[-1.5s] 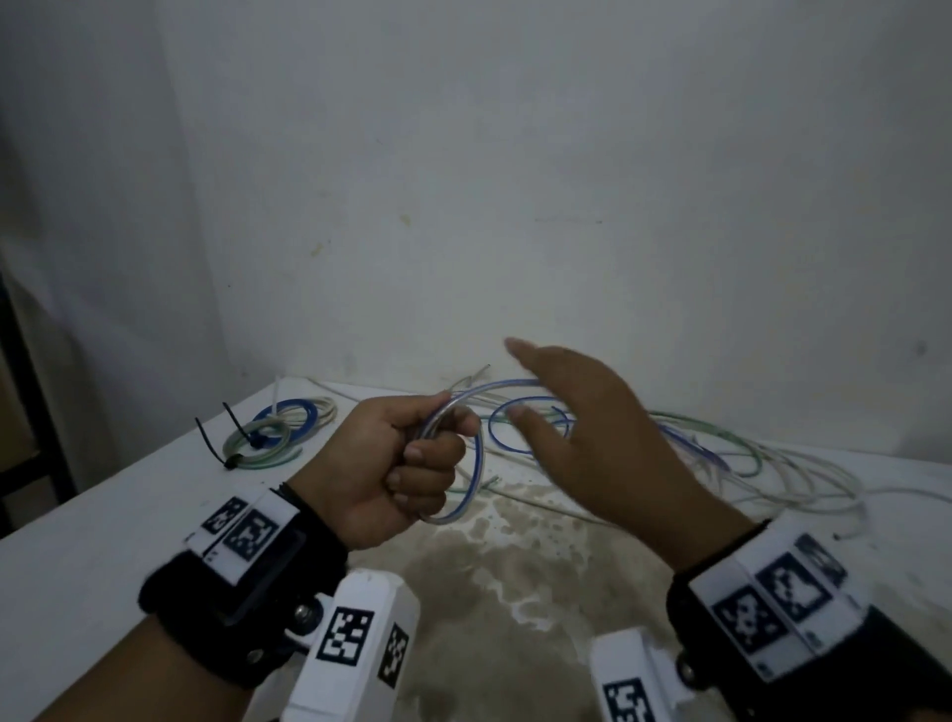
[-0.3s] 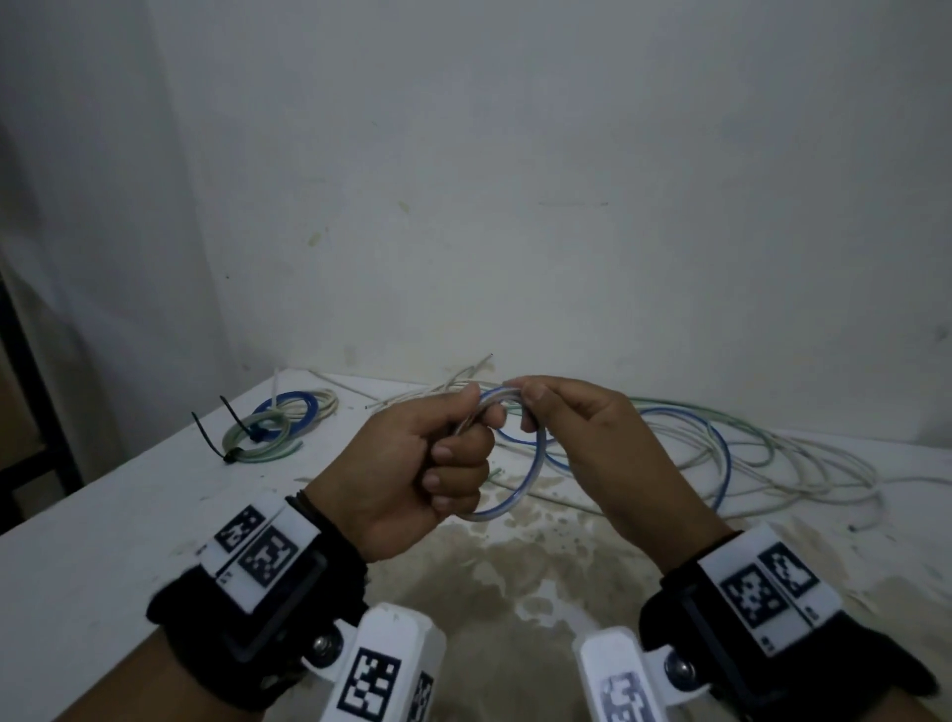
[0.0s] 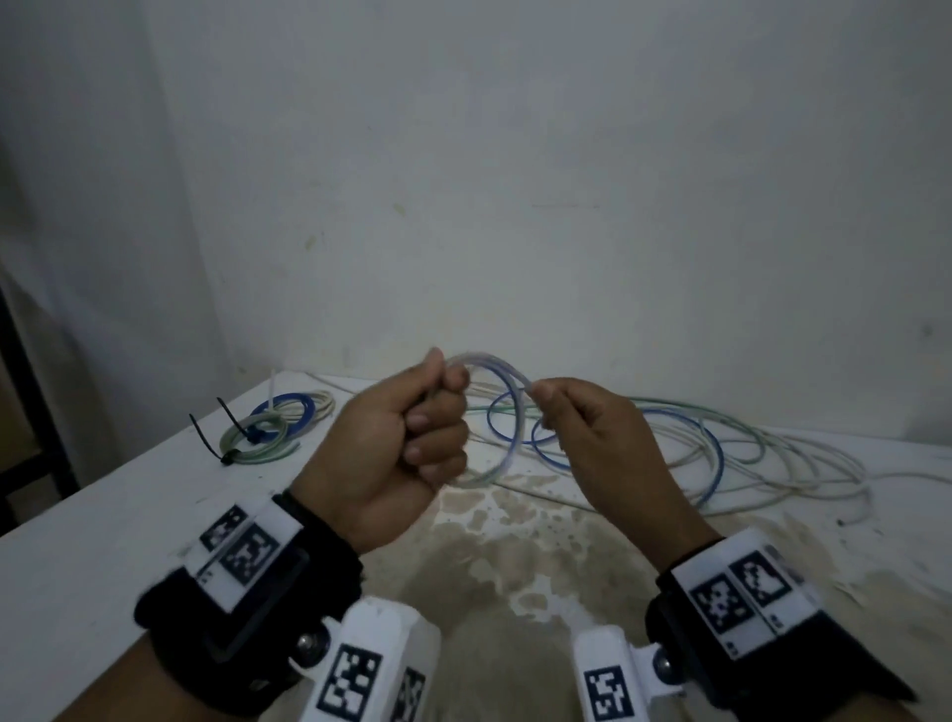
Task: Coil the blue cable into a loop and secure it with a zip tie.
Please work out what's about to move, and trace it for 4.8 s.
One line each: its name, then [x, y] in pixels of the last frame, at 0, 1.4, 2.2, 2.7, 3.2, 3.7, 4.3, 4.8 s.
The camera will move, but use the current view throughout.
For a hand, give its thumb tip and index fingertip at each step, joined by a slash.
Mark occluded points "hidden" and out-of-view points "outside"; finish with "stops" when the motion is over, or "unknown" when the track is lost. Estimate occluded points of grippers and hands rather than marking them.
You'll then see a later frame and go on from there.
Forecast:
blue cable: [483, 420] [425, 391] [480, 453] [503, 398] [540, 427] [541, 471] [598, 471] [650, 422]
left hand: [439, 348]/[451, 379] [302, 304]/[316, 329] [383, 362]/[398, 379] [485, 422]/[503, 440] [511, 435]/[536, 485] [530, 430]/[545, 471] [560, 399]/[570, 341] [563, 404]/[591, 380]
right hand: [541, 383]/[526, 413] [551, 499]/[543, 488] [491, 440]/[504, 468] [499, 347]/[511, 374] [559, 336]/[566, 372] [533, 400]/[529, 476] [626, 405]/[591, 435] [702, 345]/[666, 363]

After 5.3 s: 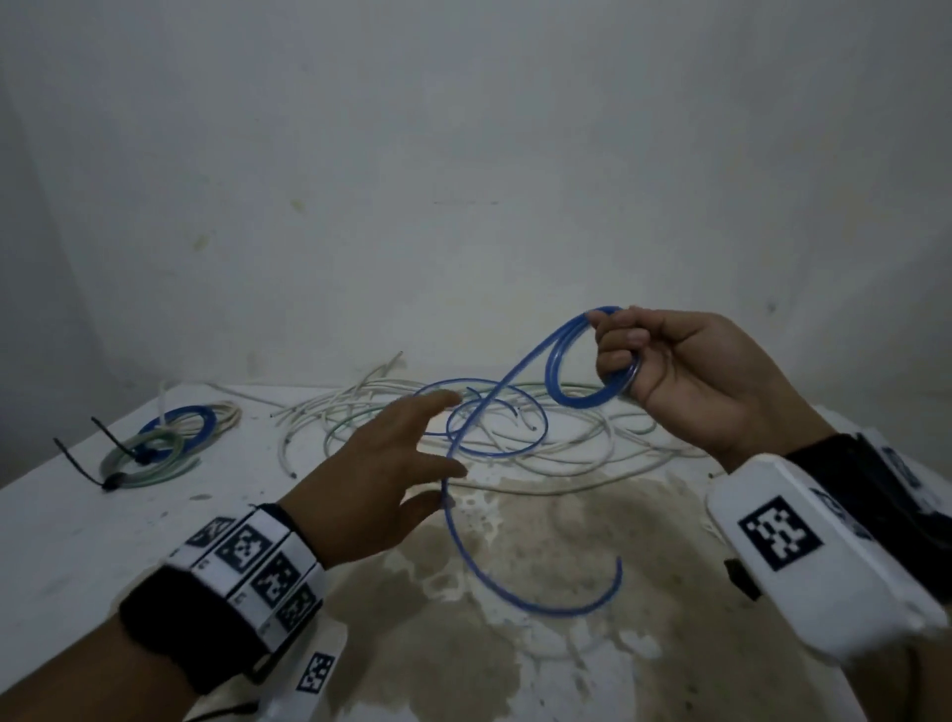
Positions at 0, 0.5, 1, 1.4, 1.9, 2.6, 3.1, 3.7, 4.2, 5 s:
blue cable: [573, 375] [524, 421] [503, 431] [485, 442] [473, 440] [518, 430] [554, 422] [533, 436] [587, 491] [690, 566]
left hand: [452, 505]/[462, 487] [493, 471]/[484, 475] [511, 453]/[518, 438] [497, 414]/[497, 426] [476, 390]/[475, 408] [457, 361]/[484, 396] [492, 383]/[533, 401] [488, 391]/[502, 413] [559, 422]/[591, 433] [638, 503]/[671, 509]
right hand: [618, 316]/[594, 308] [588, 381]/[588, 369] [494, 419]/[470, 427] [484, 431]/[456, 443] [478, 406]/[449, 422] [550, 379]/[496, 395] [602, 386]/[560, 386] [582, 413]/[537, 413] [620, 440]/[594, 425] outside

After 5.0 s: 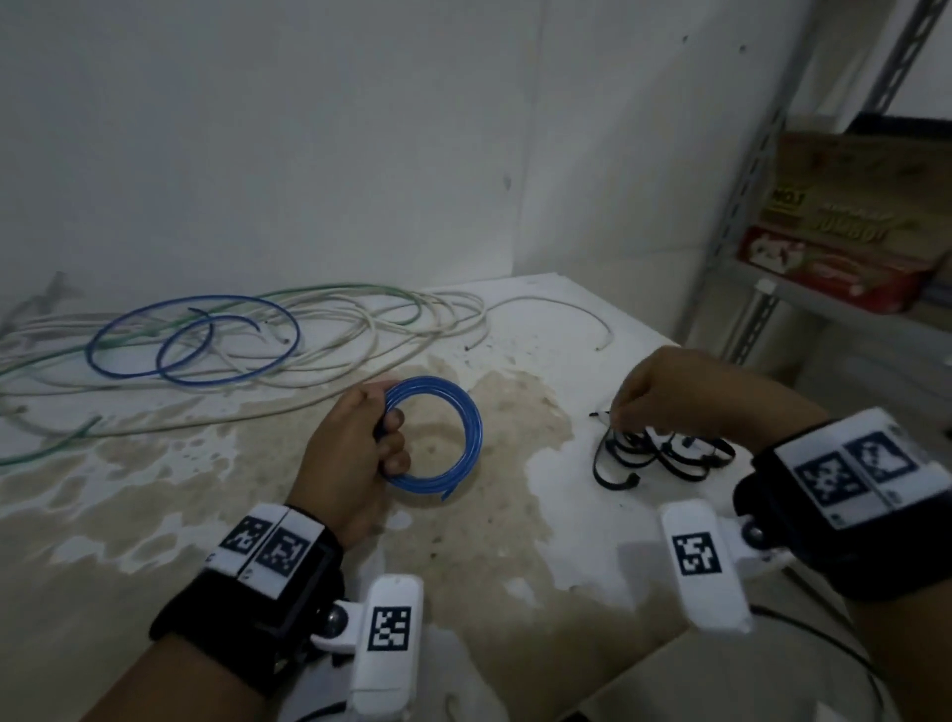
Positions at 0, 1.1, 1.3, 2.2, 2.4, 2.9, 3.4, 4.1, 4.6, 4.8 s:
blue cable: [428, 435] [333, 420] [277, 396] [288, 428] [291, 430] [286, 457] stops
black zip tie: [613, 417] [436, 312] [352, 308] [263, 396] [254, 390] [227, 381] [257, 394] [281, 367] [280, 369] [287, 374]
left hand: [374, 389]/[404, 386] [265, 380]/[300, 378] [207, 361]/[245, 355] [239, 384]/[258, 395] [246, 387]/[283, 383] [246, 386]/[234, 347] [250, 384]/[253, 355] [272, 388]/[300, 386] [275, 392]/[299, 375] [280, 396]/[299, 376]
right hand: [612, 410]/[620, 424] [481, 341]/[492, 367] [394, 353]/[378, 368] [298, 414]/[277, 437] [288, 411]/[260, 425] [257, 407]/[232, 394] [282, 389]/[263, 366] [303, 370]/[279, 347] [294, 374]/[274, 343] [296, 378]/[272, 358]

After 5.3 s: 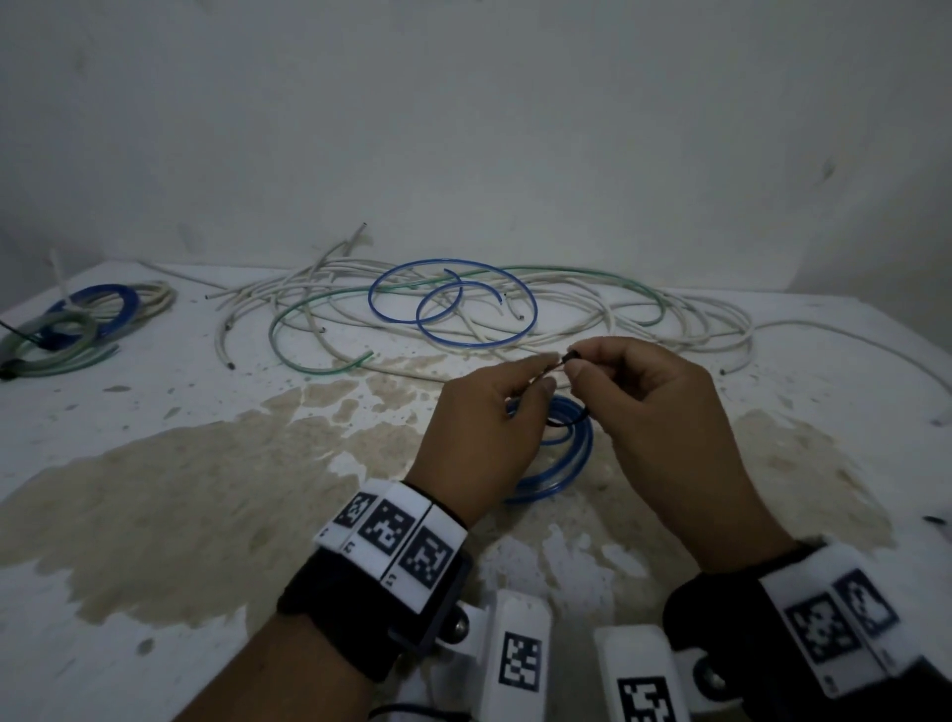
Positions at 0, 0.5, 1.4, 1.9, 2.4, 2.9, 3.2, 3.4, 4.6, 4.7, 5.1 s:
blue cable: [543, 450] [558, 434] [563, 447] [556, 456] [576, 444] [575, 461] [575, 459] [570, 457] [564, 454] [547, 428] [528, 403]
black zip tie: [567, 360] [577, 351] [590, 348] [572, 366] [600, 353] [592, 362] [583, 358] [596, 345] [567, 358] [535, 368] [511, 353]
left hand: [547, 374]/[562, 353] [560, 365]/[575, 373] [564, 358]/[581, 354] [556, 386]/[573, 399] [532, 363]/[567, 384] [564, 375]/[584, 363] [573, 372]/[586, 364] [568, 378]/[580, 371] [547, 371]/[559, 375] [522, 359]/[530, 359] [494, 346]/[502, 342]
right hand: [569, 362]/[563, 358] [569, 359]/[566, 365] [572, 353]/[565, 359] [552, 378]/[558, 384] [597, 337]/[596, 360] [580, 358]/[579, 379] [579, 356]/[565, 367] [599, 339]/[589, 347] [568, 355]/[552, 341] [567, 375]/[584, 331] [559, 397]/[550, 403]

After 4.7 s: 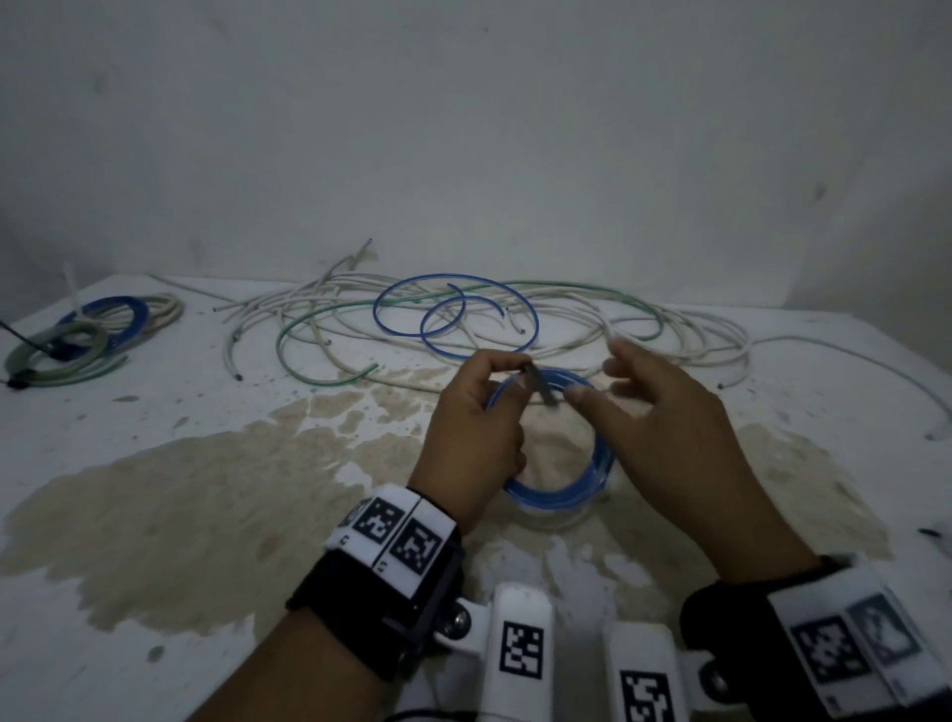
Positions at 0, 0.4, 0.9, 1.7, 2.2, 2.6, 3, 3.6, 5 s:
blue cable: [550, 439] [532, 415] [528, 417] [527, 415] [529, 407] [523, 392] [416, 442] [1, 351] [8, 389]
black zip tie: [538, 381] [515, 366] [490, 356] [484, 353] [476, 347] [470, 341] [335, 450] outside outside
left hand: [526, 372]/[534, 372] [498, 359]/[507, 355] [494, 360]/[499, 357] [485, 357]/[490, 356] [478, 355]/[484, 350] [466, 345]/[485, 346] [312, 365]/[352, 364] outside outside
right hand: [569, 387]/[586, 345] [561, 410]/[553, 415] [567, 405]/[551, 408] [547, 416]/[542, 415] [548, 407]/[539, 406] [564, 380]/[543, 390] [420, 389]/[418, 416] [200, 344]/[199, 373] [243, 397]/[229, 412]

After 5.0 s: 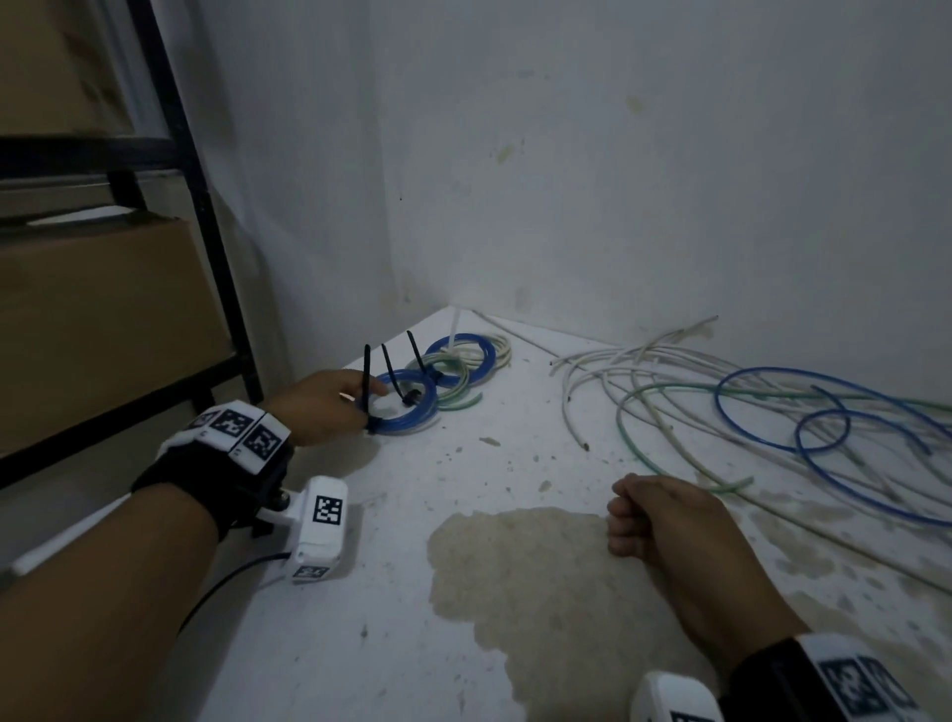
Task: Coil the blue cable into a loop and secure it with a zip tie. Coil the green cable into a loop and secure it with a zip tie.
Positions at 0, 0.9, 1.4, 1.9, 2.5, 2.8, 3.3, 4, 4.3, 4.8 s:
green cable: [781, 395] [781, 395] [781, 395] [781, 395] [740, 375] [716, 303] [774, 318] outside outside outside
thin blue cable: [836, 441] [836, 441] [836, 441] [836, 441] [836, 441] [934, 431] outside outside stops
left hand: [369, 422]/[384, 398] [380, 433]/[365, 387] [540, 393]/[540, 394] [705, 464]/[693, 442] [806, 194]/[849, 183] [877, 146]/[937, 142] [626, 181]/[651, 167] outside outside outside/[944, 379]
right hand: [621, 484]/[608, 498] [626, 483]/[614, 498] [727, 488]/[713, 519] outside [888, 455]/[887, 376] [788, 366]/[775, 365] outside outside outside outside

